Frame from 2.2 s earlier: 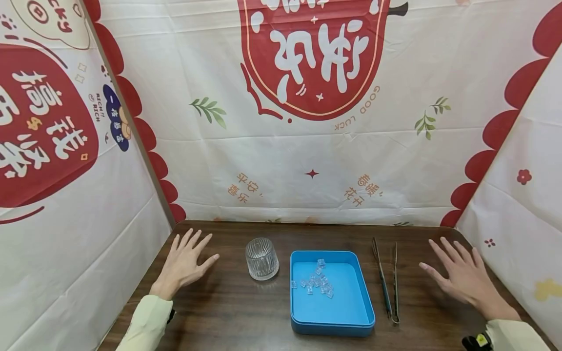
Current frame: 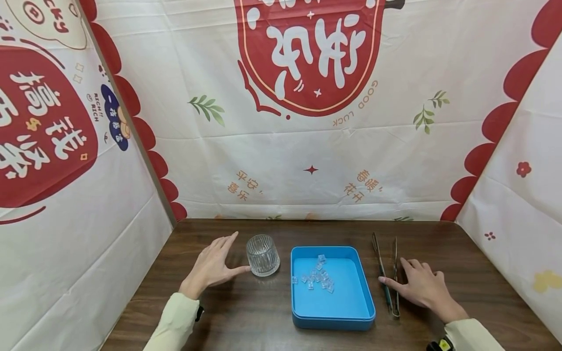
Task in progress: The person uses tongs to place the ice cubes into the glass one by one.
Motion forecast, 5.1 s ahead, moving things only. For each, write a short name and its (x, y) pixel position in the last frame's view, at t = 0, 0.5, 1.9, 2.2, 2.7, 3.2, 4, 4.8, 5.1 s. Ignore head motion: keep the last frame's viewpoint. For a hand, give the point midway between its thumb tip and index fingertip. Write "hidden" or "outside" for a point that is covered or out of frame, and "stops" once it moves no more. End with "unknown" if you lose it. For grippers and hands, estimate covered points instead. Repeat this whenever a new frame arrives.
ribbed clear glass: (263, 255) (263, 255) (263, 255) (263, 254) (265, 255) (266, 256) (263, 260) (263, 270) (264, 274)
left hand: (253, 250) (257, 251) (271, 249) (272, 248) (274, 249) (277, 250) (274, 254) (275, 265) (276, 268)

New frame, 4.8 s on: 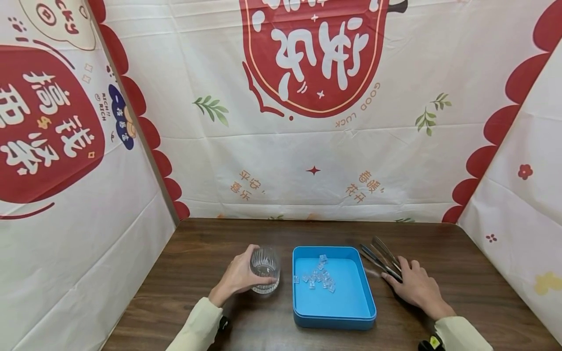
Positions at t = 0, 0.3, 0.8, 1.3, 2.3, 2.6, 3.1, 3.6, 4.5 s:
ribbed clear glass: (265, 269) (266, 273) (266, 276) (267, 276) (267, 277) (267, 277) (268, 281) (269, 289) (272, 294)
metal tongs: (389, 267) (389, 267) (389, 268) (390, 267) (390, 263) (389, 262) (389, 260) (383, 262) (369, 267)
left hand: (277, 264) (278, 267) (279, 270) (278, 271) (279, 273) (279, 272) (280, 274) (283, 284) (285, 289)
right hand: (400, 266) (401, 267) (401, 269) (401, 268) (400, 263) (398, 262) (396, 260) (385, 262) (370, 266)

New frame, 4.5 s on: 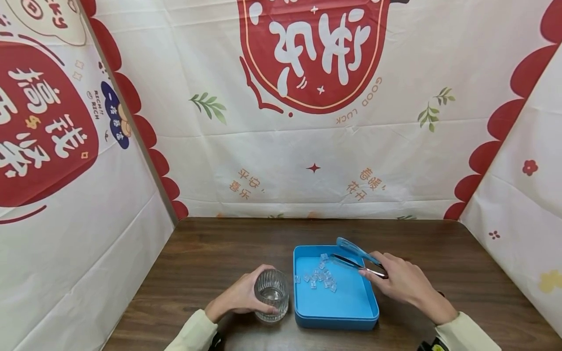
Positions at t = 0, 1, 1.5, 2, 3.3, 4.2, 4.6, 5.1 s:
metal tongs: (371, 266) (360, 270) (356, 269) (355, 269) (355, 269) (353, 269) stops
right hand: (373, 265) (363, 269) (362, 271) (361, 270) (363, 272) (359, 273) (360, 275) (357, 277)

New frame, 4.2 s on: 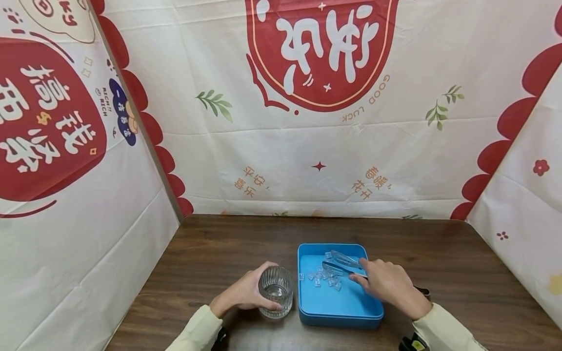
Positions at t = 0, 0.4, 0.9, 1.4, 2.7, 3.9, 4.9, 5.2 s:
metal tongs: (357, 268) (356, 269) (353, 269) (353, 270) (351, 267) (357, 253) (340, 255) (328, 259)
clear ice cube: hidden (329, 267) (328, 267) (328, 267) (323, 259) (325, 242) (305, 245) (294, 250)
right hand: (364, 272) (365, 274) (362, 276) (363, 279) (361, 273) (364, 257) (346, 260) (337, 267)

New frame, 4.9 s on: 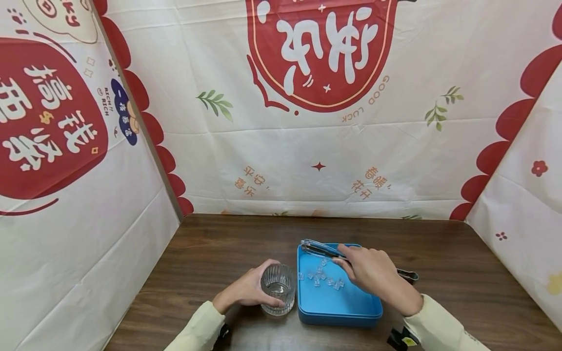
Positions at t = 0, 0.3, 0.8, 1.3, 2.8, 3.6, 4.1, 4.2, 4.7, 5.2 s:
metal tongs: (339, 254) (327, 259) (318, 263) (314, 270) (314, 273) (337, 262) (346, 259) stops
clear ice cube: (305, 245) (294, 250) (285, 257) (281, 264) (283, 289) stops
right hand: (345, 260) (337, 266) (327, 273) (324, 279) (323, 281) (344, 266) (353, 264) stops

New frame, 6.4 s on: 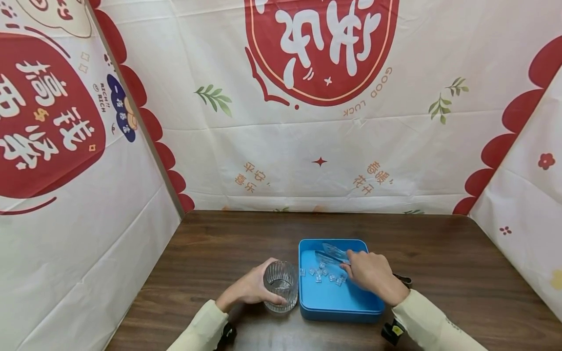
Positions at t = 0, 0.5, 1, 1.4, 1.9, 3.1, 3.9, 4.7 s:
clear ice cube: (328, 252) (328, 252) (325, 253) (324, 255) (321, 255) (320, 252) (321, 247) (317, 243)

